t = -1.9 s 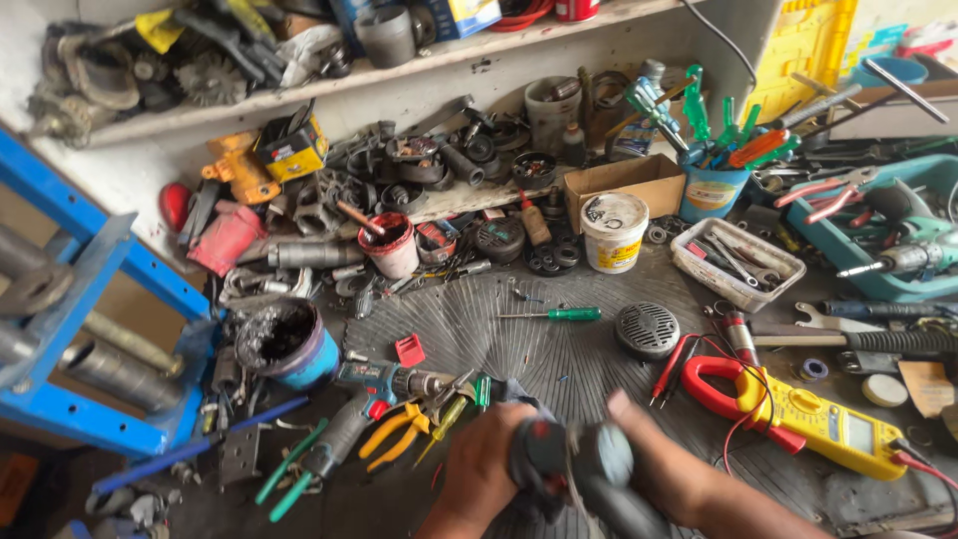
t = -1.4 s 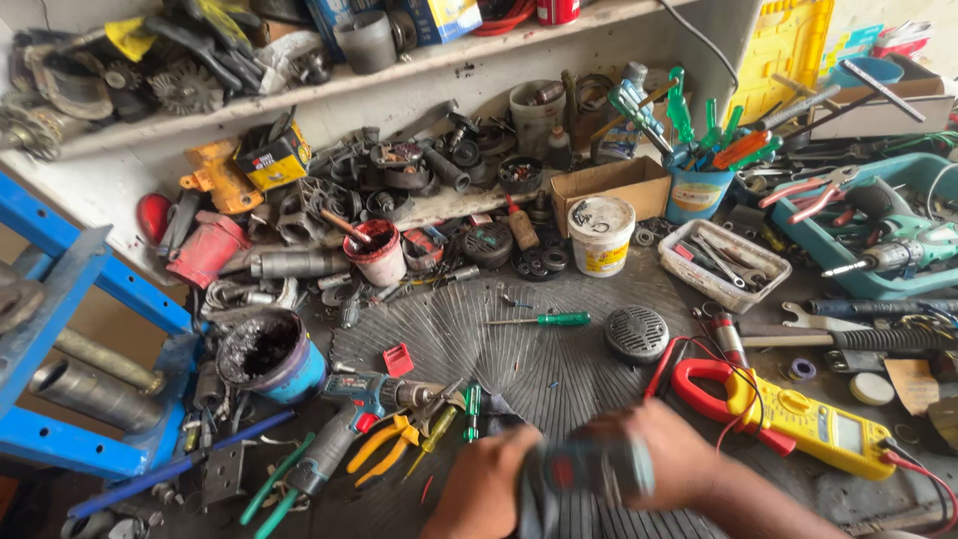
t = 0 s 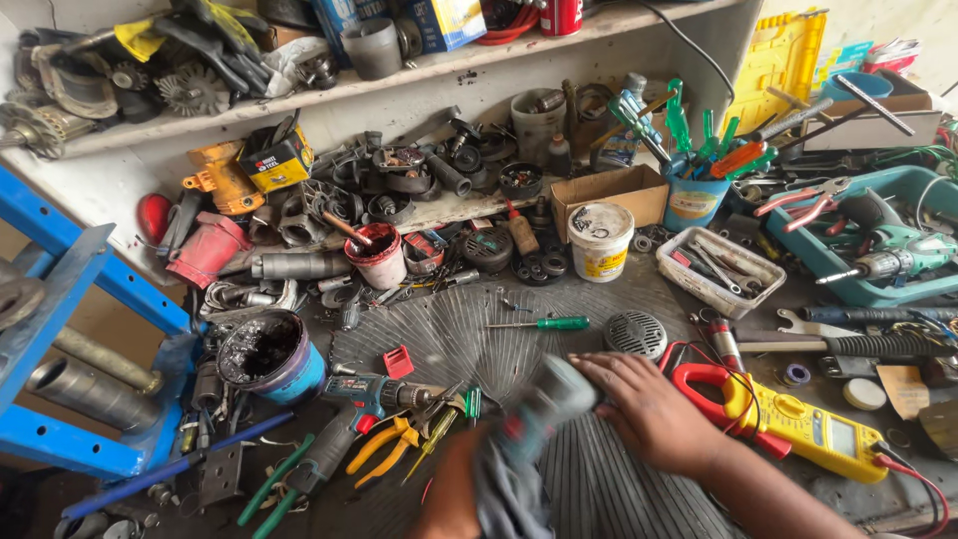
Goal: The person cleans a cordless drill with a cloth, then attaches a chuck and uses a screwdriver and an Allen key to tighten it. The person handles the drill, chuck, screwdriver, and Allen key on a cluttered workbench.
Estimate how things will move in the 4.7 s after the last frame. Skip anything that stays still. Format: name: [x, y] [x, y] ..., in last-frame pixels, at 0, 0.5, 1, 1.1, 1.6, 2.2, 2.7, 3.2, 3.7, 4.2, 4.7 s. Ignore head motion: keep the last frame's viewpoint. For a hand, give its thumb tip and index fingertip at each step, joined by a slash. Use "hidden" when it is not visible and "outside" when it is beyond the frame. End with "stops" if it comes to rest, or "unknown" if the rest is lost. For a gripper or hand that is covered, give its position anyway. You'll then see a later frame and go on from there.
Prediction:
blue cordless drill: [536, 416] [563, 460] [568, 504] [582, 517] [587, 522] [590, 492] [598, 516] [608, 496] [598, 506] [609, 504] [590, 517]
grey-blue cloth: [509, 494] [524, 486] [508, 508] [525, 511] [536, 515] [410, 413] [438, 407] stops
left hand: [528, 467]/[522, 445] [515, 475]/[508, 440] [512, 485]/[518, 461] [499, 490]/[514, 468] [519, 492]/[525, 479] [451, 462]/[482, 403] outside/[529, 491] [510, 491]/[516, 433] [524, 461]/[513, 452] [534, 506]/[531, 463] [520, 452]/[511, 474]
right hand: [600, 412]/[579, 362] [575, 508]/[564, 480] [594, 506]/[554, 451] [598, 481]/[555, 444] [601, 490]/[567, 456] [591, 466]/[569, 438] [596, 490]/[572, 460] [603, 471]/[578, 438] [598, 479]/[574, 448] [596, 492]/[577, 456] [595, 494]/[570, 466]

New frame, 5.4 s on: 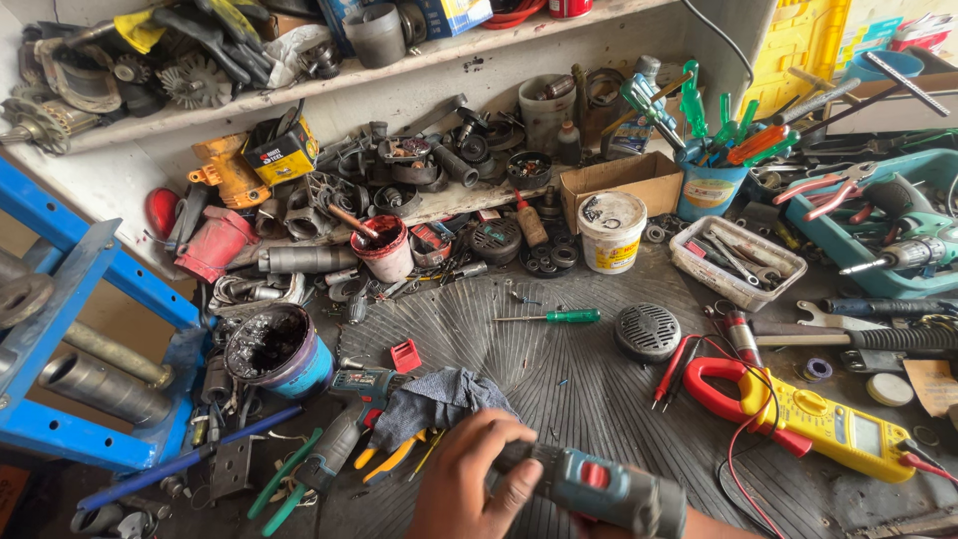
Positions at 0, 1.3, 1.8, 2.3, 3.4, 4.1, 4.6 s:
blue cordless drill: [599, 487] [593, 521] [589, 497] [600, 503] [498, 429] [534, 452] [535, 450]
left hand: [541, 470]/[524, 438] [527, 484]/[525, 478] [516, 469]/[518, 447] [524, 475]/[529, 456] [525, 473]/[539, 475] [546, 503]/[563, 461] [547, 502]/[566, 470]
right hand: [582, 518]/[568, 492] [604, 503]/[580, 474] [580, 511]/[561, 497] [602, 529]/[576, 493] [621, 452]/[624, 394] [604, 437]/[616, 454] [610, 441]/[629, 466]

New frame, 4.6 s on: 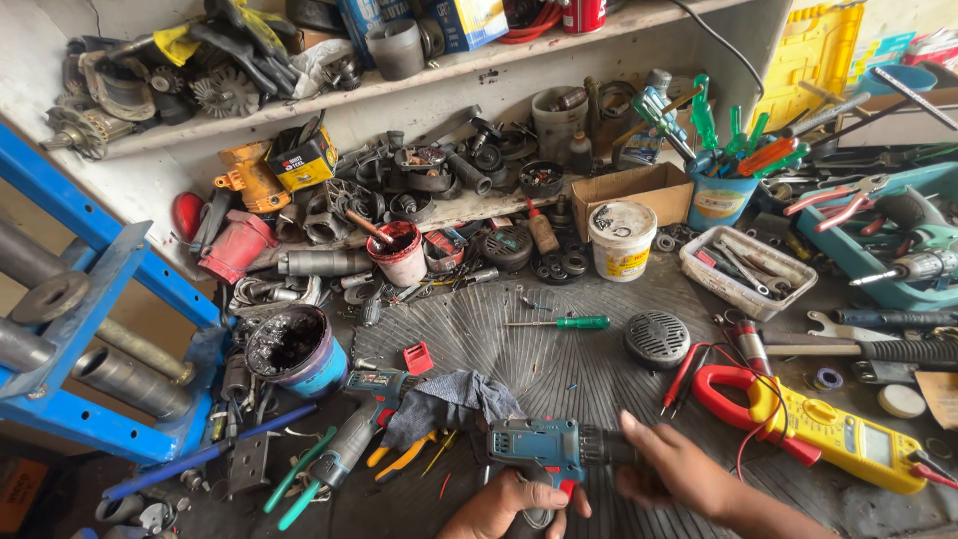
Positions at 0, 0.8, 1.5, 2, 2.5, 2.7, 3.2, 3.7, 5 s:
right hand: [618, 442]/[637, 468] [616, 431]/[637, 467] [617, 473]/[616, 432] [629, 457]/[634, 441] [626, 469]/[620, 391] [631, 481]/[626, 398] [626, 456]/[625, 416] [626, 462]/[620, 403] [625, 478]/[623, 415]

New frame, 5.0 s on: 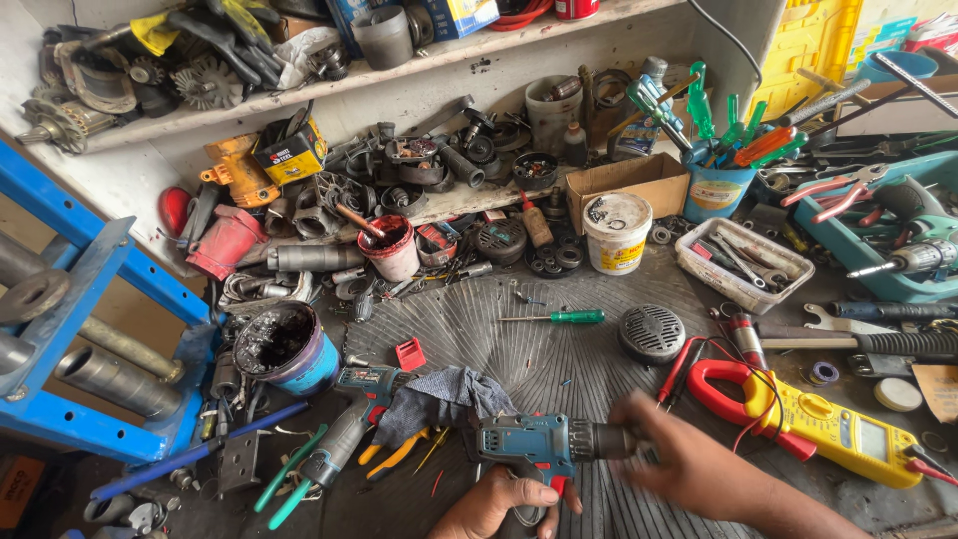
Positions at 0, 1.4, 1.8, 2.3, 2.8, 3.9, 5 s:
blue cordless drill: [536, 445] [543, 438] [602, 480] [618, 495] [618, 492] [609, 487] [649, 455]
left hand: [547, 493]/[566, 458] [555, 472]/[570, 468] [567, 500]/[594, 506] [622, 512]/[633, 461] [641, 526]/[619, 471] [619, 515]/[605, 459] [545, 340]/[546, 324]
right hand: [617, 478]/[616, 414] [615, 463]/[607, 401] [587, 520]/[588, 469] [600, 502]/[597, 449] [605, 495]/[598, 442] [601, 513]/[608, 445] [677, 434]/[640, 401]

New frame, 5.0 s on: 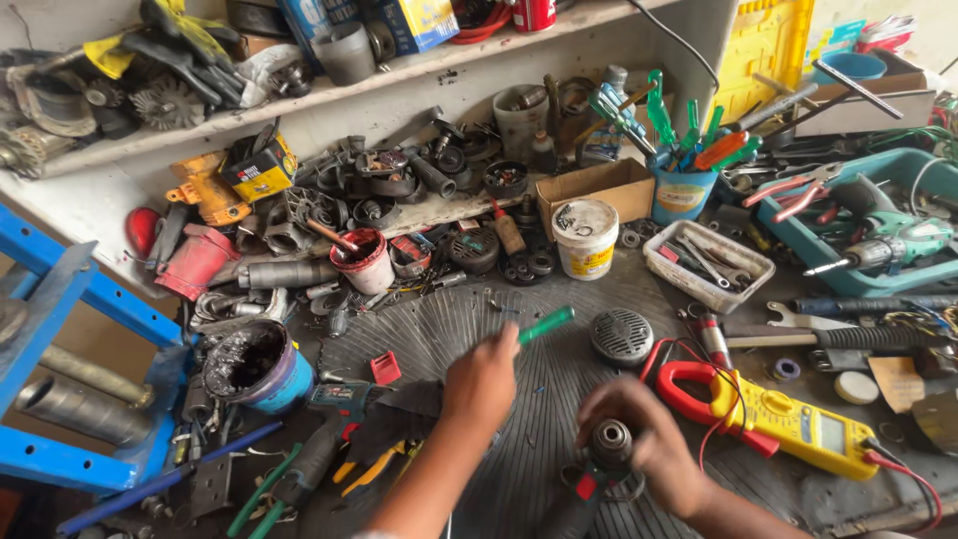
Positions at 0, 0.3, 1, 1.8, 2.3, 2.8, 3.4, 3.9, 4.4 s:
blue cordless drill: [602, 464] [595, 482] [601, 464] [594, 480] [598, 481] [592, 487] [599, 464] [608, 510] [606, 509]
green-handled screwdriver: [536, 329] [543, 435] [563, 405] [530, 435] [538, 437] [542, 453] [460, 410] [562, 502] hidden
left hand: [510, 351]/[511, 335] [510, 457]/[505, 439] [384, 400]/[384, 415] [478, 431]/[478, 435] [423, 433]/[400, 376] [510, 468]/[499, 467] [481, 431]/[474, 386] [506, 503]/[555, 505] [551, 510]/[588, 517]
right hand: [626, 443]/[595, 411] [569, 440]/[565, 420] [585, 419]/[579, 395] [566, 456]/[562, 420] [575, 447]/[574, 423] [567, 453]/[567, 430] [561, 492]/[571, 462] [597, 527]/[591, 505] [593, 522]/[587, 501]

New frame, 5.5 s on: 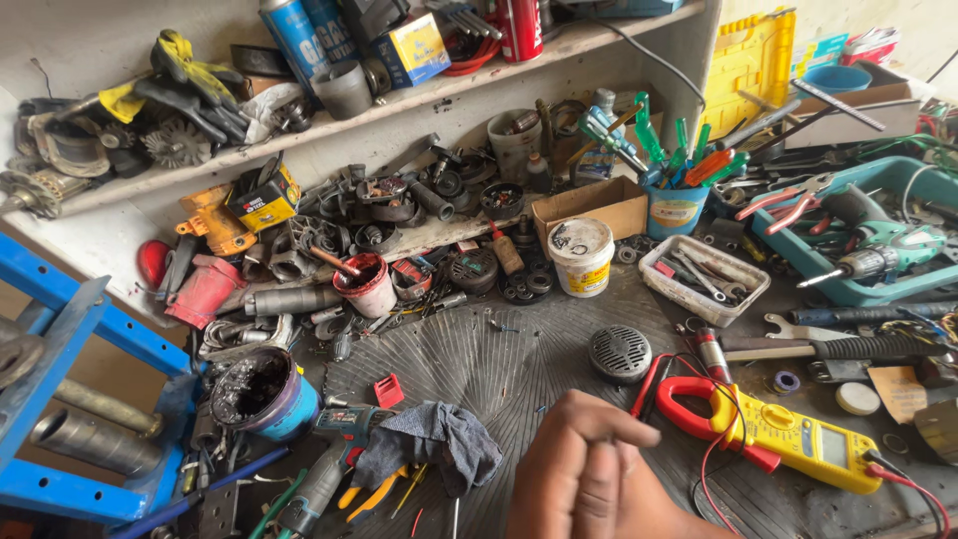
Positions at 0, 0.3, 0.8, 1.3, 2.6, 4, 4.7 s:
blue cordless drill: [580, 530] [574, 530] hidden hidden [585, 495] [585, 487] [591, 488]
green-handled screwdriver: hidden [562, 451] [601, 485] hidden [570, 470] [566, 420] [546, 411]
left hand: [602, 451]/[624, 436] [571, 456]/[578, 461] [620, 507]/[632, 494] [610, 512]/[619, 457] [584, 495]/[598, 434] [586, 472]/[584, 441] [582, 475]/[568, 454]
right hand: [571, 482]/[565, 451] [564, 496]/[560, 461] [568, 501]/[564, 463] [572, 499]/[566, 446] [557, 495]/[555, 481] [559, 480]/[562, 462] [567, 479]/[567, 464]

